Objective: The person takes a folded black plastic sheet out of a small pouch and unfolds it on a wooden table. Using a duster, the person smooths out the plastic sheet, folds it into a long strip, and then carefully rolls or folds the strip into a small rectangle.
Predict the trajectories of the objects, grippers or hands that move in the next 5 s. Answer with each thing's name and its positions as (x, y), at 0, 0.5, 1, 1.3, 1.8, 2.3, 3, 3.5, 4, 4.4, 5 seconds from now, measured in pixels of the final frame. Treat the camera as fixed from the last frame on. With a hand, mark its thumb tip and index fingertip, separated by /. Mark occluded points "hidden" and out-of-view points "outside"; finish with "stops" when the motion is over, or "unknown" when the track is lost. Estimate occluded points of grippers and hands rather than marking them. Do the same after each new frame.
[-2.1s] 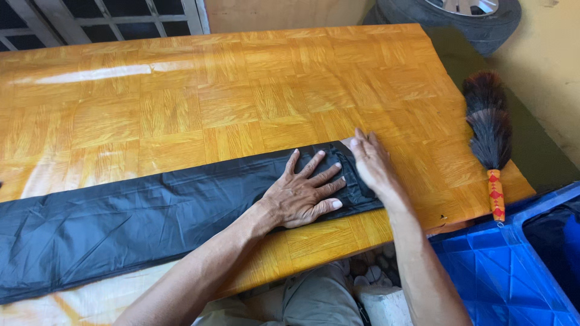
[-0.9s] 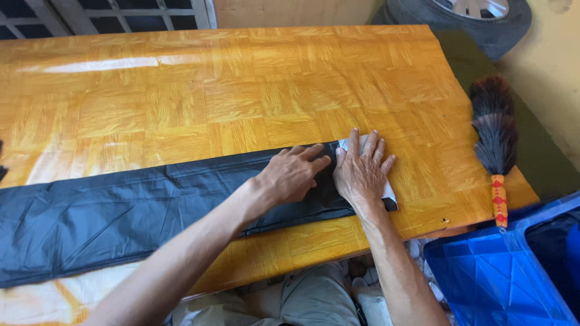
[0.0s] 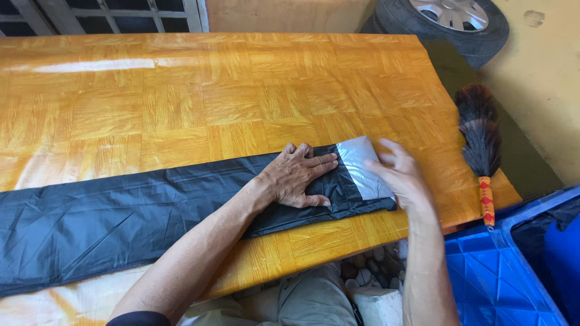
folded black plastic sheet: (177, 208) (170, 211) (155, 212) (153, 215) (143, 220) (144, 218) (185, 210) (192, 212) stops
left hand: (328, 205)/(337, 165) (326, 207)/(334, 165) (320, 190)/(316, 167) (285, 129)/(287, 145) (283, 146)/(280, 132) (251, 153)/(242, 134) (291, 235)/(295, 219) (285, 240)/(287, 232) (301, 214)/(301, 173) (298, 217)/(294, 178) (298, 211)/(293, 177)
right hand: (361, 165)/(375, 146) (359, 176)/(369, 164) (333, 188)/(337, 167) (340, 187)/(338, 163) (269, 209)/(279, 174) (269, 182)/(284, 149) (287, 187)/(291, 158) (280, 191)/(285, 163) (292, 193)/(298, 156) (353, 148)/(347, 143) (327, 149)/(330, 146)

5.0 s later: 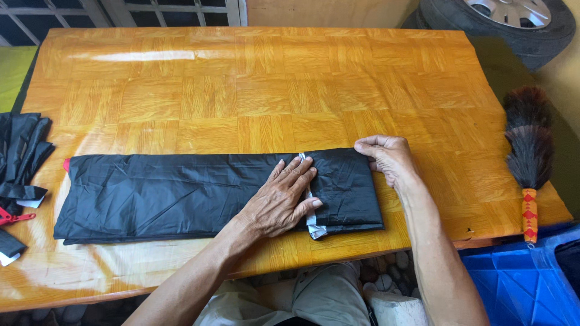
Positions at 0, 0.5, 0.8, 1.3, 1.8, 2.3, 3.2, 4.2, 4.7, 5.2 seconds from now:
folded black plastic sheet: (219, 196) (216, 196) (214, 196) (215, 197) (219, 195) (222, 196) (224, 194) (156, 203) stops
black pouch with red zipper: outside outside outside outside outside outside outside outside outside (73, 114)
left hand: (320, 204)/(317, 171) (322, 208)/(314, 172) (322, 208)/(313, 171) (325, 215)/(314, 166) (325, 217)/(314, 165) (325, 220)/(311, 169) (321, 221)/(316, 172) unknown
right hand: (355, 146)/(358, 142) (322, 170)/(337, 148) (318, 174)/(335, 149) (318, 176)/(334, 149) (317, 179)/(321, 151) (317, 178)/(319, 152) (309, 175)/(321, 152) (19, 177)/(12, 179) outside (82, 95)/(71, 95)

